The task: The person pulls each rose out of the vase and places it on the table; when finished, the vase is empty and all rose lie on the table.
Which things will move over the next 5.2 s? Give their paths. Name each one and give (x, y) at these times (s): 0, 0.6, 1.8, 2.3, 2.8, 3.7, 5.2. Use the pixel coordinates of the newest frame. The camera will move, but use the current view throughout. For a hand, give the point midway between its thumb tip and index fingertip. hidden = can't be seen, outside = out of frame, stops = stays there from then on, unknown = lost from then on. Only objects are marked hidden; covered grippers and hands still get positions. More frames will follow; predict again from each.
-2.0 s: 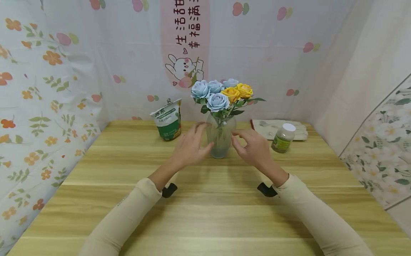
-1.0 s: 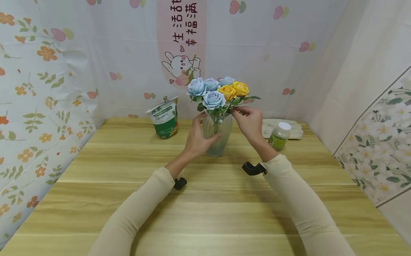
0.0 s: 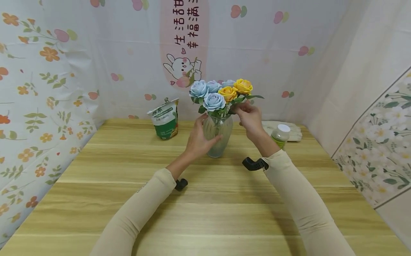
yellow rose: (243, 87) (254, 74) (256, 75) (258, 73) (261, 68) (271, 55) (331, 64)
right hand: (236, 108) (243, 93) (237, 102) (237, 106) (241, 99) (249, 89) (297, 105)

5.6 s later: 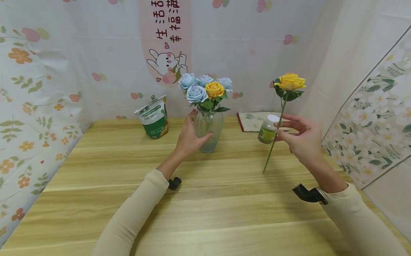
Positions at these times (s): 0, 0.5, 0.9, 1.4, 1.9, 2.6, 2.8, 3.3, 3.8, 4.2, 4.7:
yellow rose: (290, 84) (273, 110) (273, 120) (276, 131) (285, 135) (290, 137) (291, 138) (290, 140) (281, 141) stops
right hand: (282, 122) (279, 143) (283, 149) (290, 158) (298, 159) (304, 160) (304, 160) (305, 160) (300, 149) (284, 144) (259, 137)

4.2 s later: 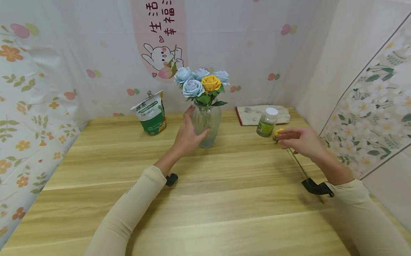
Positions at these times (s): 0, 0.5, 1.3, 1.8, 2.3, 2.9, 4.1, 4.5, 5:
yellow rose: (211, 83) (211, 83) (211, 83) (211, 84) (212, 82) (220, 66) (236, 53) (239, 46) (237, 48)
right hand: (282, 138) (257, 131) (221, 108) (210, 108) (212, 105) (217, 93) (227, 75) (232, 76) (225, 79)

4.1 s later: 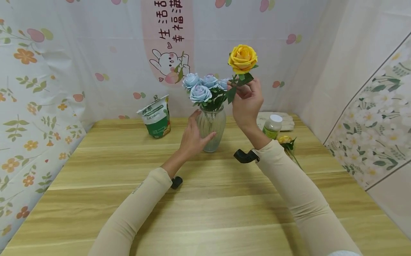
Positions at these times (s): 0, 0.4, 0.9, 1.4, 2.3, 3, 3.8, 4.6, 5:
yellow rose: (243, 60) (246, 53) (244, 55) (276, 46) (291, 24) (270, 59) (283, 82) (272, 122) (268, 134)
right hand: (234, 81) (239, 82) (231, 85) (246, 77) (257, 77) (259, 108) (275, 131) (282, 159) (280, 165)

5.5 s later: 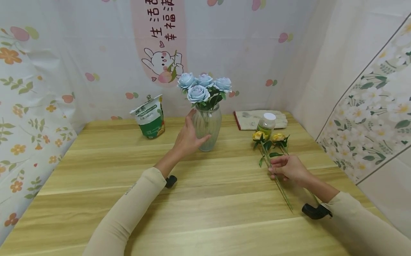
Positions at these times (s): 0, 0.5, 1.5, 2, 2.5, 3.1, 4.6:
right hand: (272, 166) (272, 165) (274, 167) (274, 166) (268, 155) (241, 139) (219, 104)

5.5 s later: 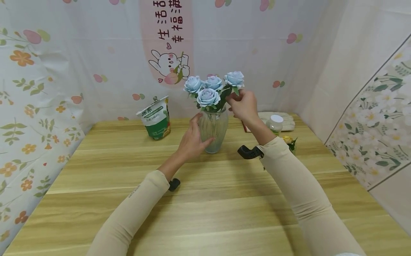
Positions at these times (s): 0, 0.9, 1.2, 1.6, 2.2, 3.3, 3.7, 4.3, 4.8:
light blue rose: (234, 79) (244, 64) (244, 70) (247, 58) (252, 41) (297, 9) (306, 27) (282, 52) (279, 70)
right hand: (230, 98) (231, 89) (227, 94) (230, 87) (235, 76) (255, 65) (257, 73) (255, 98) (256, 114)

